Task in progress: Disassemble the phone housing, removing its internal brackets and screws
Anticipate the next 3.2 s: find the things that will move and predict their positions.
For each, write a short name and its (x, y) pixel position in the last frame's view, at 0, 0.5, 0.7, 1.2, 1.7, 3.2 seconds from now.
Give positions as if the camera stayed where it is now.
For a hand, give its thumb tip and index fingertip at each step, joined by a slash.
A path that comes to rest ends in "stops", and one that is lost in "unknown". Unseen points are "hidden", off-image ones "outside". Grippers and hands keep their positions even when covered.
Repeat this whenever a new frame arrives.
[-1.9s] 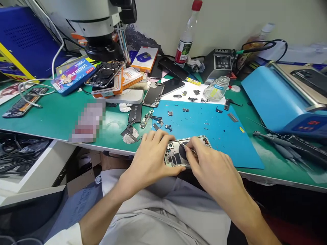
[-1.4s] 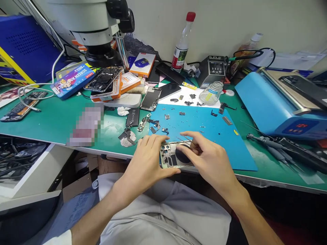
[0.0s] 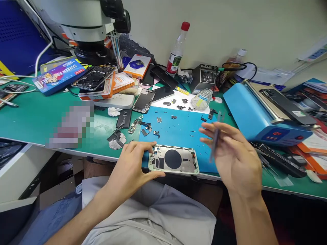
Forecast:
pale green phone housing with black charging coil: (174, 160) (174, 159) (174, 159) (174, 160) (174, 160) (162, 161)
long metal tweezers: (215, 137) (189, 135) (188, 136) (186, 134) (261, 137) (250, 167)
left hand: (158, 168)/(151, 154) (161, 170)/(153, 150) (162, 171)/(153, 151) (161, 170)/(153, 151) (159, 167)/(155, 149) (166, 201)/(161, 211)
right hand: (219, 136)/(217, 126) (174, 137)/(168, 145) (173, 138)/(168, 144) (172, 135)/(168, 147) (235, 133)/(223, 141) unknown

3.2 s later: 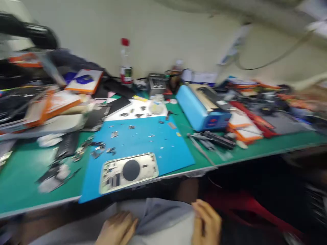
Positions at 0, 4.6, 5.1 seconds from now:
left hand: (136, 216)/(133, 229) (163, 218)/(162, 205) (114, 221)/(110, 238)

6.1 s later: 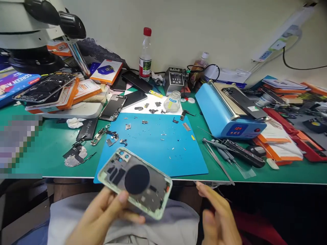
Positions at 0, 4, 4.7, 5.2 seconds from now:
pale green phone housing with black charging coil: hidden (130, 169) (135, 163) (135, 163)
right hand: (204, 212)/(199, 188) (202, 151)/(201, 149) unknown

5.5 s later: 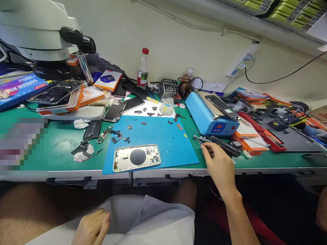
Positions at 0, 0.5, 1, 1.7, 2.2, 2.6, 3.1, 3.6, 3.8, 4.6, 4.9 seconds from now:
long metal tweezers: (205, 148) (199, 145) (207, 147) (208, 141) (208, 140) (190, 137) (160, 129) (159, 130) (159, 130) (159, 164) (165, 134)
left hand: (105, 212)/(101, 234) (150, 168)/(153, 166) (165, 142)/(162, 148) (165, 144)/(161, 149) (139, 129)/(138, 139) (135, 142)/(135, 145) (135, 140)/(137, 144) (135, 140)/(136, 145) (136, 141)/(136, 146) (136, 138)/(133, 147) (135, 138)/(135, 144)
right hand: (201, 145)/(202, 147) (200, 138)/(196, 127) (198, 136)/(196, 129) (200, 136)/(192, 137) (201, 135)/(194, 139) (172, 136)/(167, 144) (144, 131)/(142, 141) (143, 132)/(141, 141) (143, 131)/(140, 139) (137, 150)/(131, 150) (146, 135)/(143, 142)

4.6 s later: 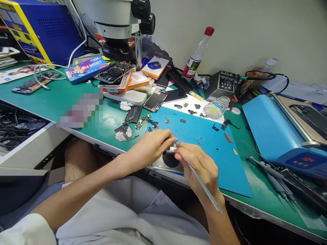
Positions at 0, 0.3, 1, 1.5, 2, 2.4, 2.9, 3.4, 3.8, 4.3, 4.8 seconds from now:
long metal tweezers: (200, 181) (217, 147) (199, 132) (200, 131) (201, 132) (207, 138) (297, 168) (289, 177) (313, 188) (232, 213) (222, 209)
left hand: (175, 139)/(170, 147) (175, 139)/(172, 145) (169, 141)/(174, 146) (175, 144)/(174, 147) (177, 146)/(173, 148) (175, 145)/(174, 148) (173, 145)/(174, 149) (209, 166)/(205, 169) (216, 153)/(205, 156) (190, 154)/(188, 162) (187, 154)/(188, 163)
right hand: (177, 154)/(171, 152) (193, 141)/(185, 147) (182, 136)/(181, 149) (184, 133)/(182, 148) (184, 134)/(183, 147) (189, 139)/(185, 151) (272, 152)/(245, 158) (271, 166)/(247, 170) (276, 173)/(252, 171) (203, 174)/(200, 172) (198, 173)/(195, 172)

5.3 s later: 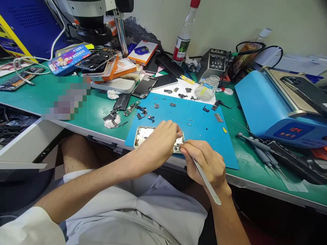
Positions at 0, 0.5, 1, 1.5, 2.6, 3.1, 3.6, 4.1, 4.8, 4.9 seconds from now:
long metal tweezers: (202, 176) (237, 129) (193, 111) (195, 111) (196, 105) (184, 103) stops
left hand: (177, 133)/(177, 141) (168, 118)/(171, 121) (167, 125)/(168, 130) (167, 125)/(168, 129) (167, 125)/(170, 127) (160, 125)/(168, 130) (164, 125)/(168, 130) (165, 125)/(168, 130) (165, 124)/(168, 129) (168, 126)/(169, 130)
right hand: (183, 148)/(178, 147) (205, 129)/(194, 134) (175, 117)/(175, 131) (176, 117)/(174, 129) (178, 110)/(177, 125) (170, 111)/(174, 127) stops

